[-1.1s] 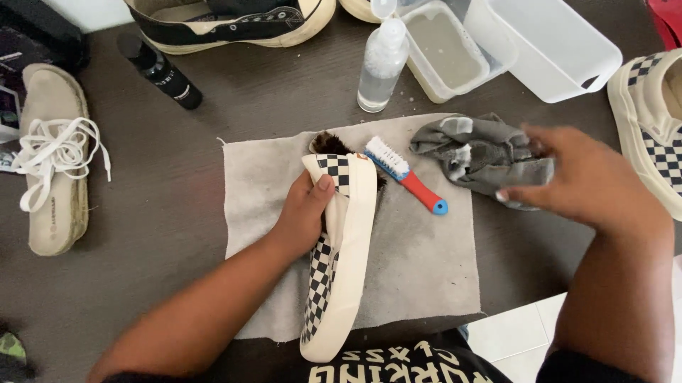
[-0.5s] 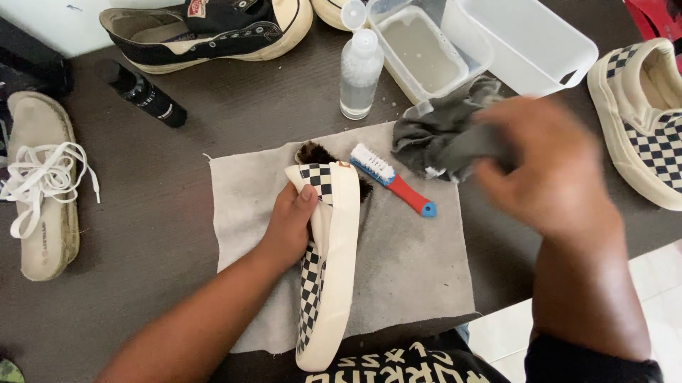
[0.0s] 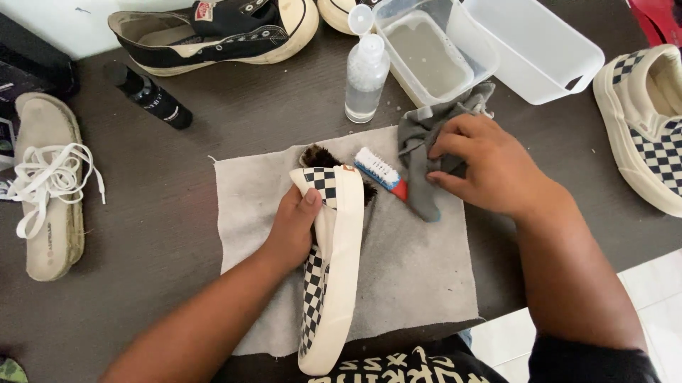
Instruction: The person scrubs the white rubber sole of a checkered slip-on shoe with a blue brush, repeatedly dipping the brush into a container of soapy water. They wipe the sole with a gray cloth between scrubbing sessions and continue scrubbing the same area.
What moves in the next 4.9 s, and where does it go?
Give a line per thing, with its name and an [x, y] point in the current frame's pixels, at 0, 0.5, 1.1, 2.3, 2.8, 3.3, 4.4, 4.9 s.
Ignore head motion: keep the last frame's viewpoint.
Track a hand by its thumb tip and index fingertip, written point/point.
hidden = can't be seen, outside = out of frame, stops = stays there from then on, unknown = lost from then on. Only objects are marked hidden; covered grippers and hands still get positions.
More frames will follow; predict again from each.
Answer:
gray wiping cloth: [437, 144] [445, 143] [442, 156] [456, 139] [495, 145] stops
blue and red scrub brush: [392, 183] [392, 183] [392, 183] [392, 183] [396, 182] [394, 179] [406, 145] [412, 174]
left hand: [316, 189]/[331, 172] [318, 188]/[333, 171] [322, 188]/[334, 170] [315, 188]/[333, 176] [316, 188]/[328, 169] [324, 186]/[340, 170] [325, 184]/[344, 179] [328, 184]/[343, 176]
right hand: [431, 171]/[434, 155] [450, 138]/[485, 96] [470, 166]/[467, 160] [470, 155]/[447, 138] [420, 202]/[424, 177] [404, 204]/[409, 178] [421, 167]/[418, 150] [412, 192]/[416, 165]

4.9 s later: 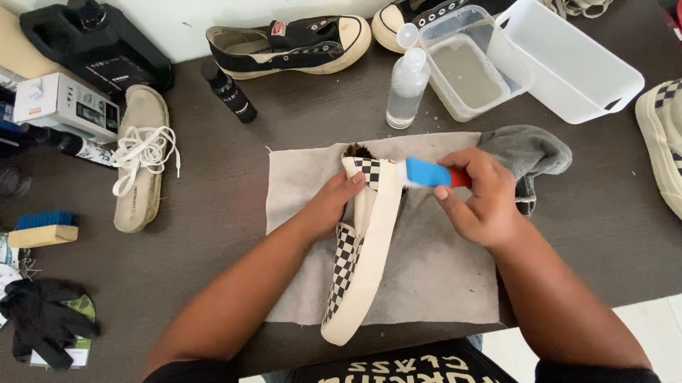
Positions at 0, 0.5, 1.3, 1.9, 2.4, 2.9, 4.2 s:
blue and red scrub brush: [441, 174] [425, 215] stops
right hand: [438, 184]/[444, 162] [426, 191]/[443, 199] [421, 193]/[434, 198] [420, 193]/[433, 199] [420, 192]/[432, 199] [422, 191]/[433, 199] [427, 187]/[437, 196]

